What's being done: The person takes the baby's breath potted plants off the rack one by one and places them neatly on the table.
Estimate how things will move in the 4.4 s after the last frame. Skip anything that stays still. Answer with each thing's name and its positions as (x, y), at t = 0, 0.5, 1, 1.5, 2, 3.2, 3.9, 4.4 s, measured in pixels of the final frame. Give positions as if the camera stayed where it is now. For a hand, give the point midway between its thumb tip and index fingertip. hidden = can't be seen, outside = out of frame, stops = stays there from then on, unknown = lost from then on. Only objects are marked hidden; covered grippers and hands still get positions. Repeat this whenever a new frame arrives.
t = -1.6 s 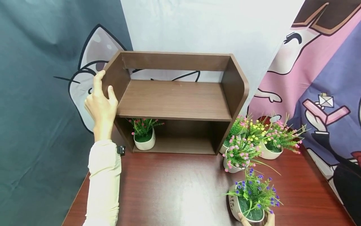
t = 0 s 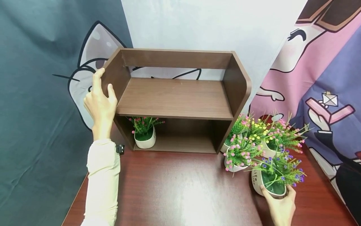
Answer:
potted plant with blue-purple flowers: (274, 177) (267, 165) (264, 162) stops
right hand: (276, 187) (268, 173) (265, 170) (266, 170) (268, 191) (150, 141) (143, 137) (147, 142)

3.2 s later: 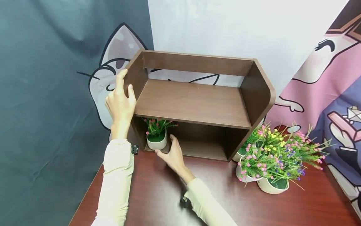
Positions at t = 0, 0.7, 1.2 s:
right hand: (163, 143) (156, 138) (160, 144)

